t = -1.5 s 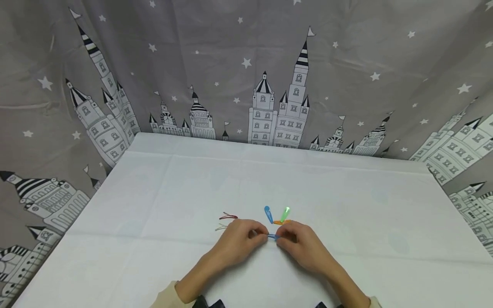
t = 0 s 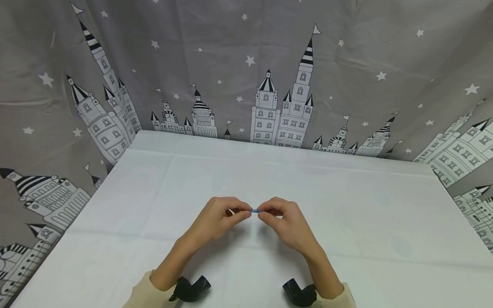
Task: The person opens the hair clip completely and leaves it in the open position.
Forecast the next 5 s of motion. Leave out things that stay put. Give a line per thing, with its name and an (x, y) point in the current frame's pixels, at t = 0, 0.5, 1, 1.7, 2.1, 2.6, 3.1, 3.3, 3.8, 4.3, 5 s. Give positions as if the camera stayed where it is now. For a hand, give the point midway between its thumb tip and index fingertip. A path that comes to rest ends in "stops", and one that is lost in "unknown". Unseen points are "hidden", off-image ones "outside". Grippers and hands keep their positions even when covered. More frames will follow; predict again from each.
blue snap hair clip: (255, 210) (256, 210) (256, 211) (256, 216) (257, 218) (258, 221) (258, 221) (259, 221) (255, 219) stops
left hand: (242, 213) (243, 212) (243, 213) (243, 219) (244, 221) (245, 225) (246, 225) (245, 225) (242, 221) (242, 219) (241, 216)
right hand: (248, 214) (250, 214) (250, 215) (250, 219) (251, 222) (252, 226) (253, 225) (254, 226) (248, 224) (248, 221) (250, 218)

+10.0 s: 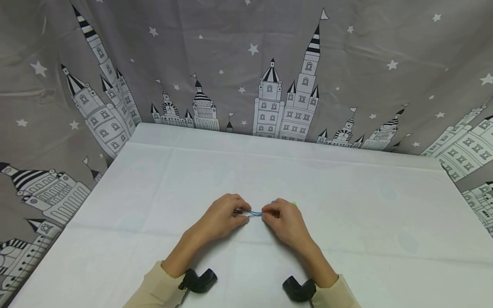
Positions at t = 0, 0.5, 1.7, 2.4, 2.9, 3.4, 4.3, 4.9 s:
left hand: (241, 215) (241, 215) (248, 213) (261, 203) (266, 203) (264, 204) stops
right hand: (254, 214) (256, 211) (275, 215) (267, 214) (268, 214) (272, 213) stops

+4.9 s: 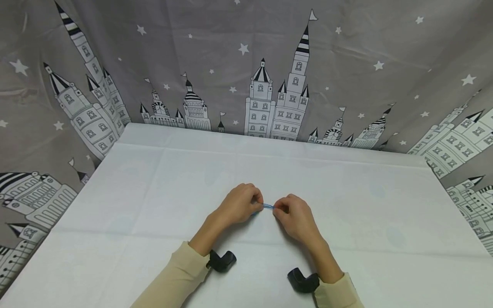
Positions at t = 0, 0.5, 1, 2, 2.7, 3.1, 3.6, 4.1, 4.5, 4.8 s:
blue snap hair clip: (268, 206) (266, 203) (260, 205) (257, 207) (257, 209) stops
left hand: (253, 206) (250, 204) (245, 206) (244, 210) (244, 211) (243, 214) (243, 212) (241, 212) stops
right hand: (265, 210) (264, 207) (256, 209) (251, 211) (249, 211) (249, 215) stops

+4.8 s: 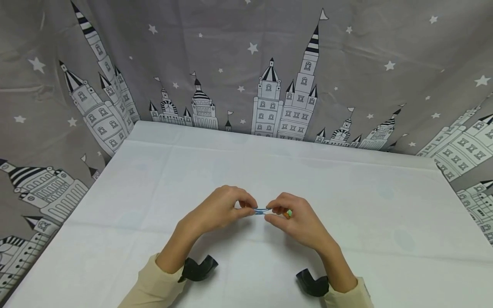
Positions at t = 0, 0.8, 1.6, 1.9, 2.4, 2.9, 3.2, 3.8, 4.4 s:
blue snap hair clip: (262, 210) (259, 214) (256, 219) stops
left hand: (246, 212) (242, 215) (240, 221) stops

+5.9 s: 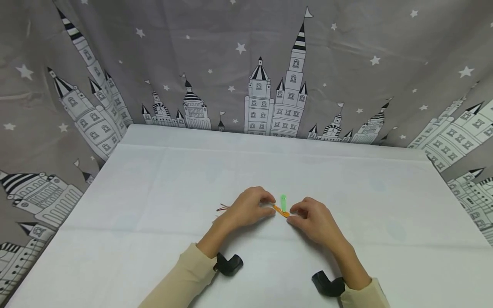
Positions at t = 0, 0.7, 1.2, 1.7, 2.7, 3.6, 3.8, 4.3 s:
orange snap hair clip: (282, 212) (281, 213) (280, 213) (280, 213) (269, 215) (268, 224) (268, 225) (270, 234)
left hand: (265, 207) (263, 211) (263, 213) (263, 213) (254, 218) (254, 227) (256, 229) (257, 236)
right hand: (280, 216) (279, 217) (278, 217) (278, 216) (265, 218) (262, 228) (262, 229) (264, 236)

